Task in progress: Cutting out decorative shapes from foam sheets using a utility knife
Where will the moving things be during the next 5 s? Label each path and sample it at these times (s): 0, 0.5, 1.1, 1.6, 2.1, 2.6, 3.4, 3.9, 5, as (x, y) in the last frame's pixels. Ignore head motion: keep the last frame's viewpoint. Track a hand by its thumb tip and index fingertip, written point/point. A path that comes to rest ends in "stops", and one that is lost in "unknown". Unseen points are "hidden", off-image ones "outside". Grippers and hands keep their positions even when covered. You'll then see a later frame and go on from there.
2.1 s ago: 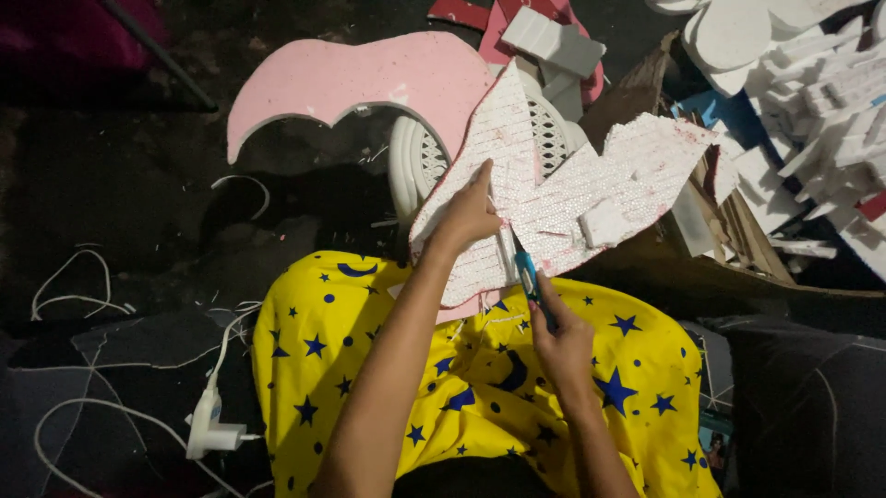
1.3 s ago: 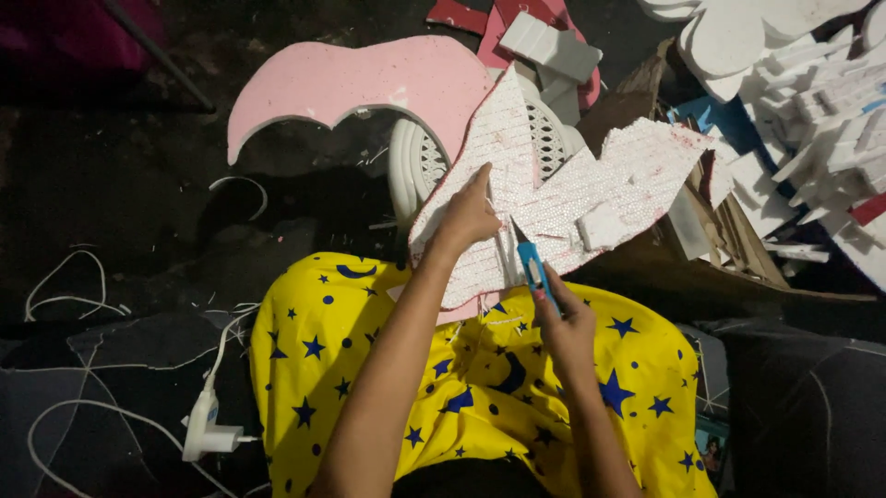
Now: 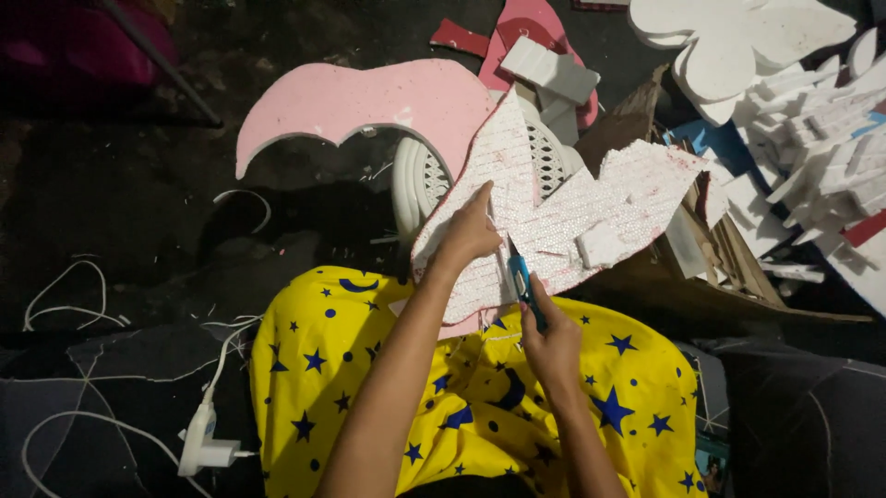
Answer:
blue utility knife: (521, 277) (529, 269) (525, 274) (527, 265) (520, 263) (536, 252) (523, 251) (520, 256) (524, 235)
right hand: (526, 309)/(534, 276) (533, 296)/(544, 263) (535, 299)/(538, 273) (527, 291)/(539, 258) (522, 298)/(531, 262) (540, 278)/(548, 252) (528, 281)/(532, 245) (521, 291)/(529, 251) (531, 272)/(536, 232)

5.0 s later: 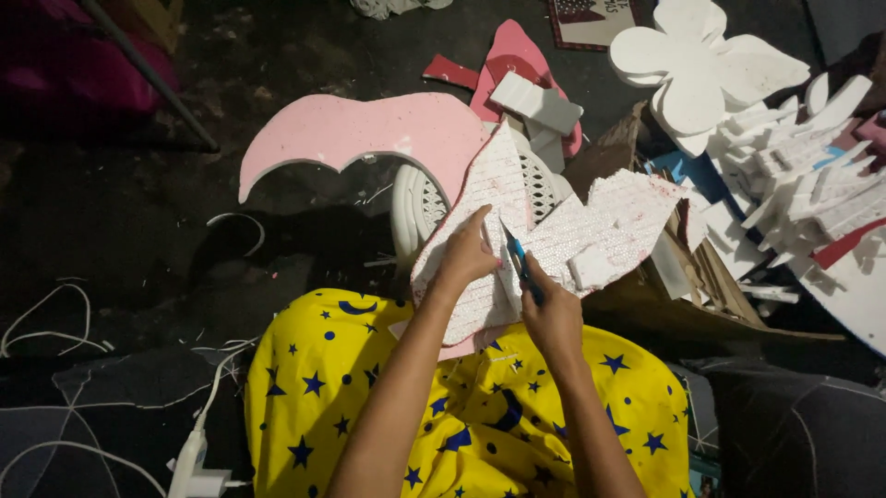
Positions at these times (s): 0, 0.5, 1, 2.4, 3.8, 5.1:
blue utility knife: (518, 257) (515, 260) (517, 263) (531, 272) (522, 272) (517, 277)
right hand: (525, 293)/(529, 254) (518, 294)/(522, 258) (522, 301)/(526, 262) (532, 308)/(540, 268) (530, 303)/(535, 267) (532, 297)/(532, 273)

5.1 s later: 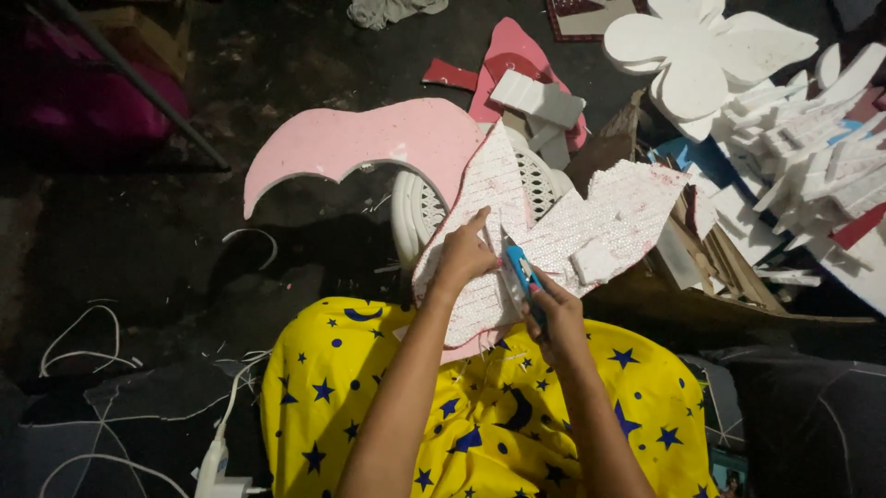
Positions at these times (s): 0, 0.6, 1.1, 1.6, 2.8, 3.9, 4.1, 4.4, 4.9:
blue utility knife: (521, 270) (522, 283) (522, 283) (526, 266) (522, 271) (520, 278) (524, 275) (561, 278) (539, 281)
right hand: (536, 289)/(536, 266) (529, 317)/(536, 280) (534, 305)/(537, 280) (532, 295)/(540, 263) (527, 308)/(533, 269) (529, 314)/(531, 276) (531, 310)/(534, 273) (546, 298)/(567, 277) (526, 312)/(536, 307)

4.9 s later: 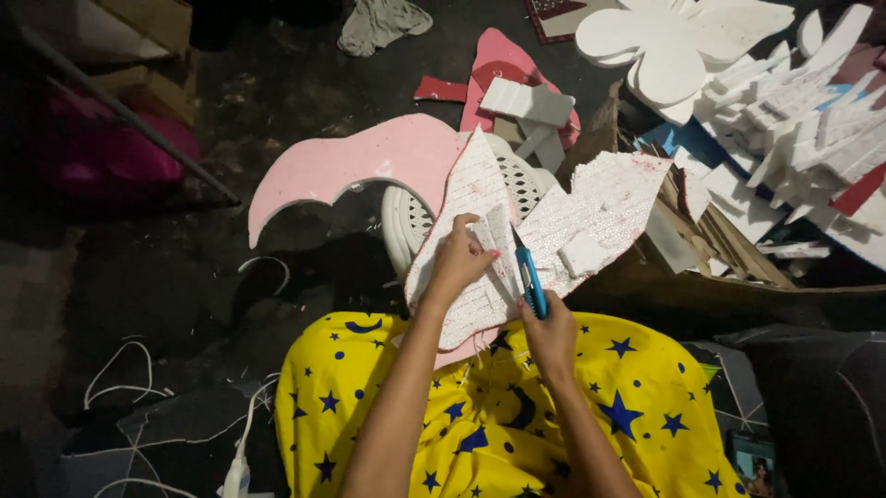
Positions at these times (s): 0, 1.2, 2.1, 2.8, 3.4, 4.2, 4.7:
blue utility knife: (529, 274) (545, 264) (544, 263) (563, 254) (561, 255) (554, 256) (551, 260)
small white foam wedge: (498, 246) (490, 243) (499, 244) (503, 223) stops
left hand: (494, 256)/(478, 221) (457, 212)/(462, 221) (479, 216)/(481, 206) (526, 264)/(501, 226) (514, 255)/(512, 235) (507, 253)/(509, 233) (516, 267)/(517, 245)
right hand: (519, 305)/(529, 299) (523, 299)/(537, 284) (520, 296)/(535, 285) (533, 279)/(547, 269) (527, 280)/(547, 268) (524, 283)/(539, 268) (526, 289)/(544, 273)

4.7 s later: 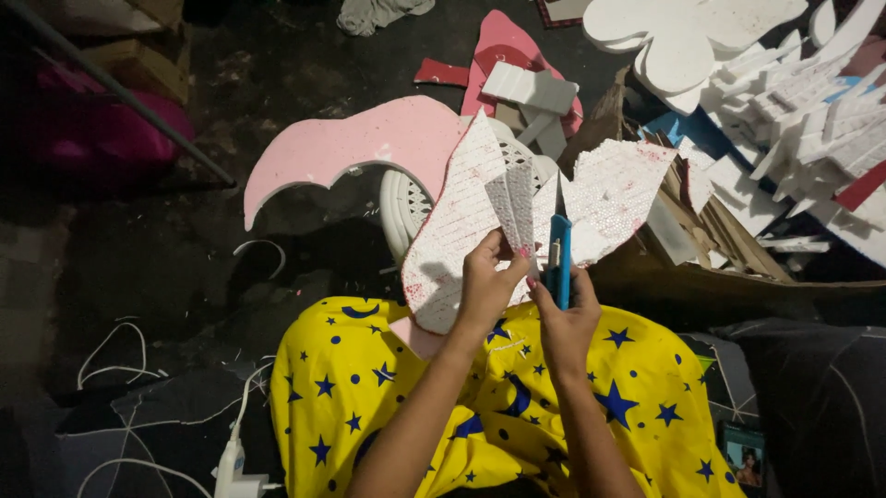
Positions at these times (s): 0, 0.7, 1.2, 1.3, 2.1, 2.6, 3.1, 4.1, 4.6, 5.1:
blue utility knife: (559, 253) (559, 253) (555, 253) (556, 255) (563, 254) (573, 240) (592, 245) (608, 249) (652, 233) (526, 280)
small white foam wedge: (515, 210) (517, 209) (524, 210) (524, 210) (531, 212) (533, 221) (509, 217) (499, 227) (495, 235) (489, 238)
left hand: (524, 260)/(526, 237) (521, 259)/(516, 222) (529, 264)/(516, 216) (522, 257)/(511, 218) (519, 250)/(516, 221) (524, 255)/(519, 234) (506, 239)/(505, 227) (463, 222)/(437, 181) (491, 243)/(481, 224) (494, 238)/(477, 236)
right hand: (533, 282)/(551, 267) (533, 281)/(549, 268) (529, 285)/(546, 270) (528, 284)/(545, 270) (534, 284)/(551, 269) (536, 263)/(548, 258) (551, 288)/(567, 271) (570, 292)/(584, 278) (624, 248)/(625, 254) (525, 306)/(535, 282)

